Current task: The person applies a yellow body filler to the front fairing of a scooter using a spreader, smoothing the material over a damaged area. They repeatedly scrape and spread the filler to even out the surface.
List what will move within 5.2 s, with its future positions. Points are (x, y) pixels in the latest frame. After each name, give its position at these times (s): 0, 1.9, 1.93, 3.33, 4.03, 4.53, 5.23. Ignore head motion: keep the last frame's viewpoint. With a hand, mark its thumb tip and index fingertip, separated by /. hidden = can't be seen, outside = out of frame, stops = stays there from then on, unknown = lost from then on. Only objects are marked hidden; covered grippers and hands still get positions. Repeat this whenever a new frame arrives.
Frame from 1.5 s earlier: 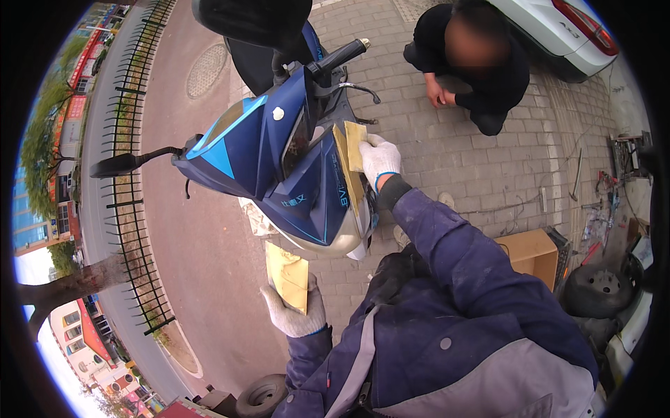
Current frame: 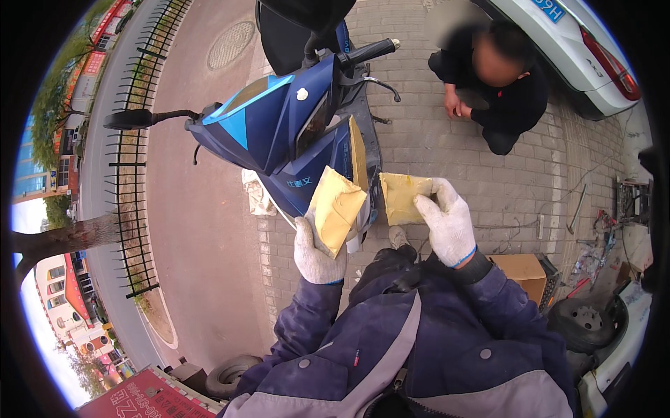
large metal putty blade with yellow filler: (335, 209) (303, 224) (303, 224) (319, 202) (324, 209) (318, 222) (306, 231)
small yellow-coated filler spreader: (405, 199) (359, 157) (358, 157) (360, 142) (373, 173) (369, 161) (357, 175)
left hand: (295, 217)/(320, 193) (271, 231)/(291, 216) (271, 231)/(292, 216) (283, 206)/(304, 195) (289, 210)/(311, 198) (282, 224)/(305, 210) (271, 238)/(295, 221)
right hand: (419, 204)/(414, 186) (358, 160)/(361, 153) (357, 161)/(360, 154) (363, 139)/(362, 146) (378, 163)/(373, 165) (371, 163)/(369, 159) (360, 179)/(360, 171)

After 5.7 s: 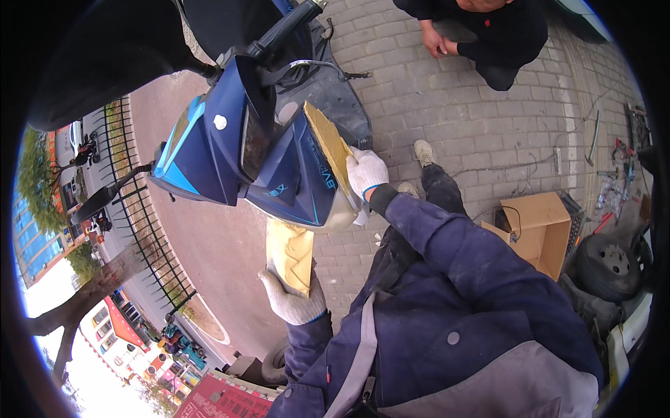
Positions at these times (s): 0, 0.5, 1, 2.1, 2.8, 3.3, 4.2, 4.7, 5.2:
large metal putty blade with yellow filler: (290, 255) (292, 258) (291, 263) (289, 264) (288, 261) (291, 260) (384, 237) (398, 261) (335, 286)
small yellow-coated filler spreader: (349, 154) (350, 171) (354, 167) (368, 178) (347, 134) (320, 95) (404, 219) (455, 125) (383, 142)
left hand: (256, 272)/(276, 243) (260, 278)/(277, 248) (257, 284)/(275, 255) (262, 285)/(274, 259) (262, 283)/(272, 257) (264, 282)/(274, 254) (346, 261)/(362, 225) (367, 290)/(376, 253) (308, 297)/(323, 275)
right hand: (349, 156)/(351, 148) (354, 170)/(353, 161) (351, 165)/(352, 165) (370, 162)/(373, 163) (336, 115)/(341, 125) (327, 77)/(334, 83) (428, 228)/(403, 213) (459, 123)/(451, 115) (386, 143)/(381, 131)

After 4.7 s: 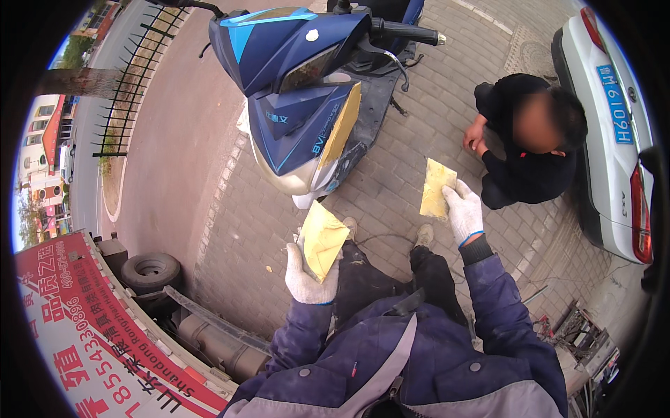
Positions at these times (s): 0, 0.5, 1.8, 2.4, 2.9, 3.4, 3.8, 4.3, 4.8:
large metal putty blade with yellow filler: (322, 239) (253, 226) (234, 230) (232, 232) (235, 231) (235, 236) (235, 236) (235, 234) (240, 236)
small yellow-coated filler spreader: (438, 189) (379, 156) (352, 132) (340, 160) (343, 152) (362, 114) (350, 152) (329, 183) (364, 97)
left hand: (282, 242)/(311, 220) (225, 216)/(251, 209) (211, 224)/(230, 217) (210, 225)/(229, 218) (212, 226)/(231, 218) (211, 231)/(232, 224) (213, 230)/(231, 222) stops
right hand: (442, 189)/(440, 181) (381, 159)/(385, 149) (353, 144)/(351, 130) (338, 173)/(336, 158) (348, 169)/(343, 151) (362, 131)/(358, 114) (342, 166)/(340, 151) (332, 196)/(329, 181) (369, 113)/(370, 101)

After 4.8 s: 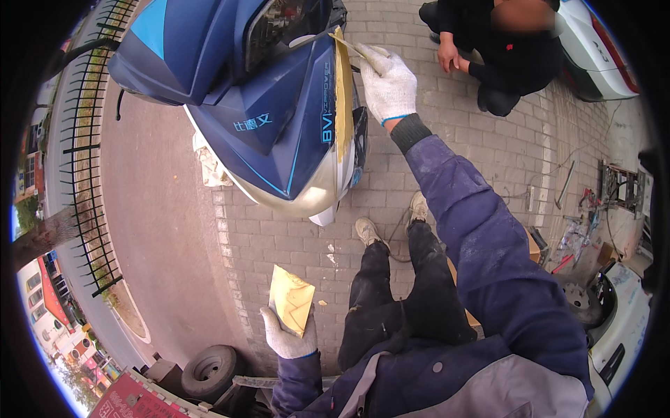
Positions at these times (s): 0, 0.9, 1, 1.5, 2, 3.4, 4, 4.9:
large metal putty blade with yellow filler: (291, 299) (283, 294) (281, 295) (288, 296) (284, 298) (272, 292) (413, 247) (601, 213)
small yellow-coated filler spreader: (349, 46) (371, 169) (367, 165) (351, 154) (358, 155) (373, 193) (536, 277) (616, 190)
left hand: (256, 307)/(273, 286) (250, 304)/(268, 282) (248, 304)/(266, 281) (250, 304)/(269, 280) (248, 306)/(265, 283) (231, 305)/(255, 271) (353, 263)/(395, 209) (609, 253)/(577, 194)
right hand: (365, 62)/(358, 47) (373, 174)/(373, 162) (372, 166)/(372, 156) (348, 154)/(347, 145) (359, 154)/(357, 145) (379, 196)/(377, 181) (529, 294)/(553, 263) (623, 194)/(615, 170)

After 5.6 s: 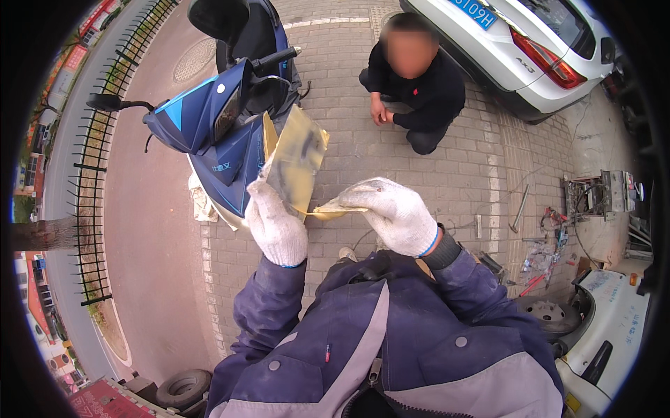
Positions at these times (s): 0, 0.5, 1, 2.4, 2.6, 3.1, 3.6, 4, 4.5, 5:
large metal putty blade with yellow filler: (295, 160) (320, 201) (318, 199) (318, 207) (339, 210) (340, 209) (343, 185) (333, 177) (309, 195) (307, 211)
small yellow-coated filler spreader: (337, 211) (357, 187) (362, 196) (365, 234) (382, 231) (397, 179) (391, 184) (364, 179) (331, 161) (324, 195)
left hand: (252, 182)/(275, 158) (274, 209)/(299, 186) (272, 198)/(298, 176) (287, 207)/(314, 191) (302, 206)/(329, 192) (309, 218)/(325, 200) (322, 190)/(334, 181) (314, 186)/(324, 176) (299, 209)/(295, 197) (301, 228)/(296, 217)
right hand: (366, 205)/(349, 191) (358, 202)/(352, 168) (372, 209)/(355, 185) (348, 208)/(339, 209) (364, 214)/(350, 206) (397, 167)/(391, 171) (396, 177)/(390, 176) (368, 173)/(363, 174) (337, 165)/(331, 158) (335, 198)/(326, 200)

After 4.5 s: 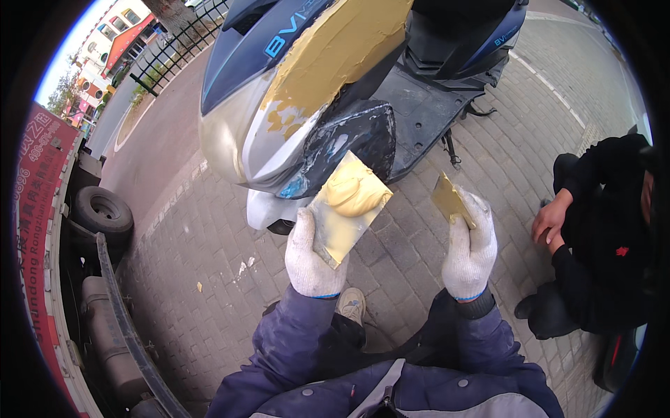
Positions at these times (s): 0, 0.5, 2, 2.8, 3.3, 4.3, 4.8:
large metal putty blade with yellow filler: (349, 207) (312, 226) (256, 222) (262, 221) (262, 226) stops
small yellow-coated filler spreader: (452, 201) (368, 241) (333, 127) (371, 125) (370, 80) (367, 80) (319, 130)
left hand: (299, 208)/(325, 183) (266, 239)/(287, 212) (223, 242)/(238, 213) (227, 240)/(244, 210) (227, 244)/(243, 212) (225, 250)/(242, 219) (226, 250)/(244, 221)
right hand: (453, 218)/(458, 194) (378, 268)/(359, 254) (341, 127)/(335, 108) (386, 117)/(375, 98) (383, 97)/(375, 68) (370, 103)/(361, 73) (320, 153)/(297, 134)

